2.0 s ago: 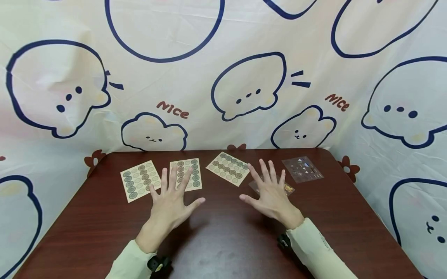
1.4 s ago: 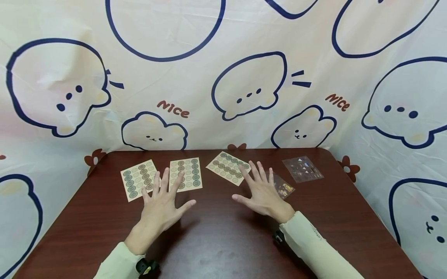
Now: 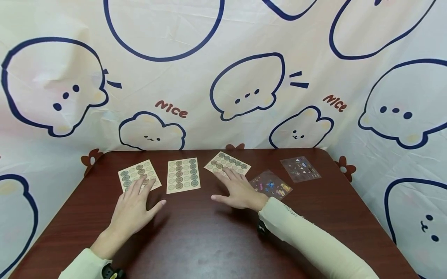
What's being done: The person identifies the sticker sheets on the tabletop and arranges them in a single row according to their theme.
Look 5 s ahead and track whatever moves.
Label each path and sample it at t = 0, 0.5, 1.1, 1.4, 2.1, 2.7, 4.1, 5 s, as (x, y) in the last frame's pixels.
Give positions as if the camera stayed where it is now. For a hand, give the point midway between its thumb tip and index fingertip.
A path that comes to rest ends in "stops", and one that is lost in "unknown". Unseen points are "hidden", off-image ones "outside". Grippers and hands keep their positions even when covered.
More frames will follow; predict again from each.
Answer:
cream sheet of round stickers: (139, 180) (139, 180) (139, 180) (139, 180) (139, 180) (138, 183) (140, 196) (141, 196)
left hand: (155, 190) (144, 188) (132, 186) (127, 186) (125, 183) (124, 189) (125, 199) (126, 199)
right hand: (208, 183) (198, 183) (182, 184) (177, 184) (168, 187) (157, 194) (148, 202) (149, 202)

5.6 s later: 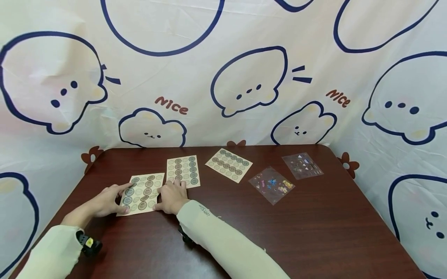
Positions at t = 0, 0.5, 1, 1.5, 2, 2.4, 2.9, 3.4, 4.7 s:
cream sheet of round stickers: (142, 194) (142, 194) (142, 192) (141, 188) (139, 193) (140, 197) (142, 203) (143, 212) (140, 225)
left hand: (126, 197) (127, 196) (127, 195) (126, 191) (124, 194) (126, 198) (128, 204) (129, 213) (127, 226)
right hand: (149, 201) (148, 199) (147, 196) (149, 186) (148, 189) (148, 193) (149, 200) (151, 211) (148, 232)

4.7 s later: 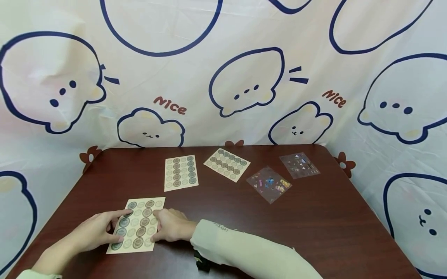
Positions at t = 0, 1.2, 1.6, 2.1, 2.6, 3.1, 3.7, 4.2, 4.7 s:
left hand: (125, 225) (124, 225) (124, 219) (124, 208) (139, 192) (148, 185) (157, 179) (166, 174) (170, 172)
right hand: (147, 230) (145, 227) (144, 220) (157, 203) (169, 190) (176, 183) (182, 177) (188, 176) (188, 174)

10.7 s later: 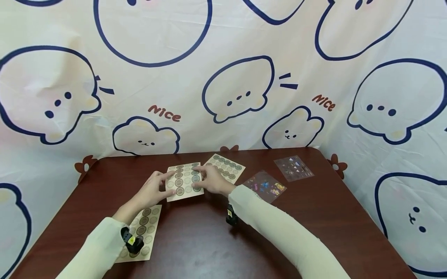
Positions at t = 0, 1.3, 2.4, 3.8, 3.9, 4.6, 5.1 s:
cream sheet of round stickers: (184, 181) (186, 189) (188, 200) (184, 225) stops
left hand: (171, 181) (172, 189) (173, 199) (171, 226) (170, 227) (169, 232) (168, 234)
right hand: (187, 177) (190, 185) (192, 197) (189, 222) (189, 223) (188, 228) (189, 229)

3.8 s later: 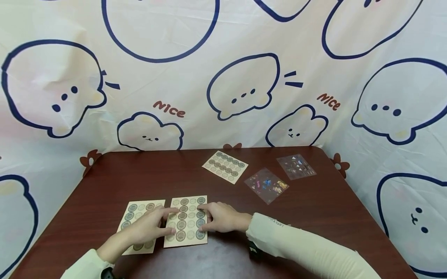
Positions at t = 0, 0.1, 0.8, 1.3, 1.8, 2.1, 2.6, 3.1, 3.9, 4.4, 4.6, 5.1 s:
left hand: (174, 220) (174, 222) (172, 227) (171, 228) (171, 228) (171, 227) (171, 228) (171, 227) (177, 208) (181, 199) (184, 195) (191, 188)
right hand: (193, 218) (192, 218) (191, 223) (192, 224) (192, 223) (193, 223) (193, 223) (192, 221) (198, 205) (206, 197) (208, 195) (212, 186)

